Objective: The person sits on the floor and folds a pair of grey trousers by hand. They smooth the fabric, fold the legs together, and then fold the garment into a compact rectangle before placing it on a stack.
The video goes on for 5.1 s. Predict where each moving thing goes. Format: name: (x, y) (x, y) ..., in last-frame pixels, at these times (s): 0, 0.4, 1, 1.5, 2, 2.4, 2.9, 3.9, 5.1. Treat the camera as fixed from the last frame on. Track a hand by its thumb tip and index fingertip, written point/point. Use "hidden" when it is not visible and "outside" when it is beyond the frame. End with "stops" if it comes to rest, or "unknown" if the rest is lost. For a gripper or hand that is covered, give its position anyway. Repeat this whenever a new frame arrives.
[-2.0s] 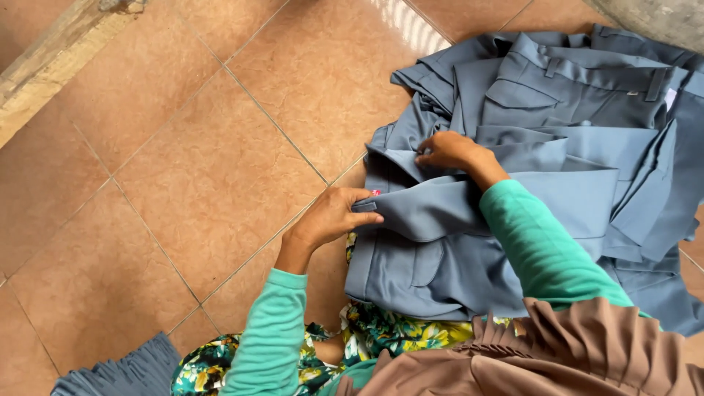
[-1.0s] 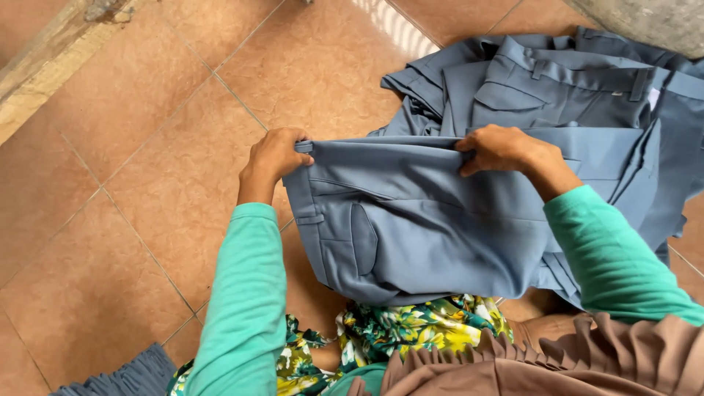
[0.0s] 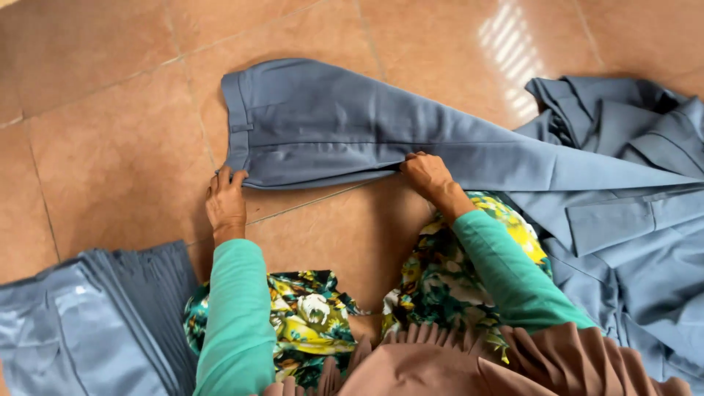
grey-blue trousers: (396, 134) (319, 150) (299, 152) (271, 188) (235, 149) (289, 175) (291, 173) (380, 147) (320, 156)
left hand: (236, 186)/(242, 178) (229, 211)/(204, 212) (257, 169)/(270, 180) (118, 196)/(148, 192) (80, 176)/(111, 173) (172, 219)/(191, 232) (310, 189)/(306, 172) (451, 166)/(448, 150) (333, 183)/(319, 159)
right hand: (408, 170)/(409, 174) (338, 186)/(341, 188) (369, 187)/(367, 187) (422, 141)/(423, 141) (478, 71)/(461, 68) (448, 183)/(440, 172) (450, 143)/(474, 131) (543, 65)/(550, 23) (454, 144)/(471, 119)

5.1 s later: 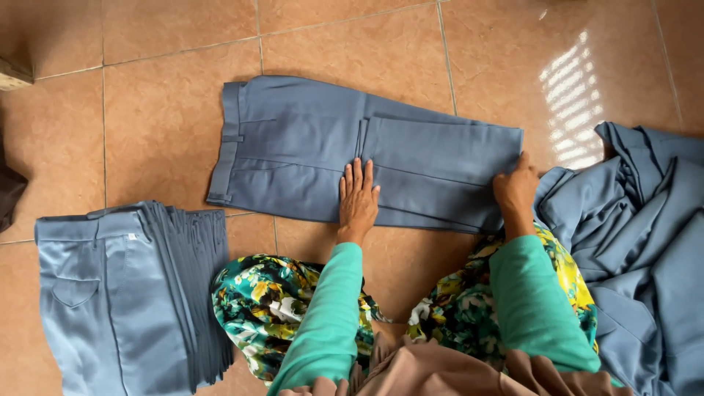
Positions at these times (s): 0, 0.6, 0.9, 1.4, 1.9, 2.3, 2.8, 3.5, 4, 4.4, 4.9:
grey-blue trousers: (368, 160) (412, 176) (396, 180) (390, 184) (385, 179) (386, 182) (386, 189) (311, 205) (355, 177) (351, 194) (256, 220)
left hand: (377, 188)/(369, 163) (446, 227)/(436, 204) (361, 184)/(383, 184) (328, 213)/(318, 207) (362, 213)/(358, 186) (330, 209)/(312, 189) (341, 224)/(314, 224) (300, 196)/(256, 178) (361, 239)/(368, 250) (343, 238)/(332, 235) (179, 261)/(173, 249)
right hand: (503, 175)/(526, 153) (530, 175)/(538, 133) (379, 178)/(401, 137) (425, 209)/(437, 189) (366, 206)/(372, 184) (430, 185)/(441, 164) (387, 271)/(399, 210) (364, 250)/(360, 235) (390, 231)/(397, 216) (406, 196)/(399, 194) (313, 141)/(325, 126)

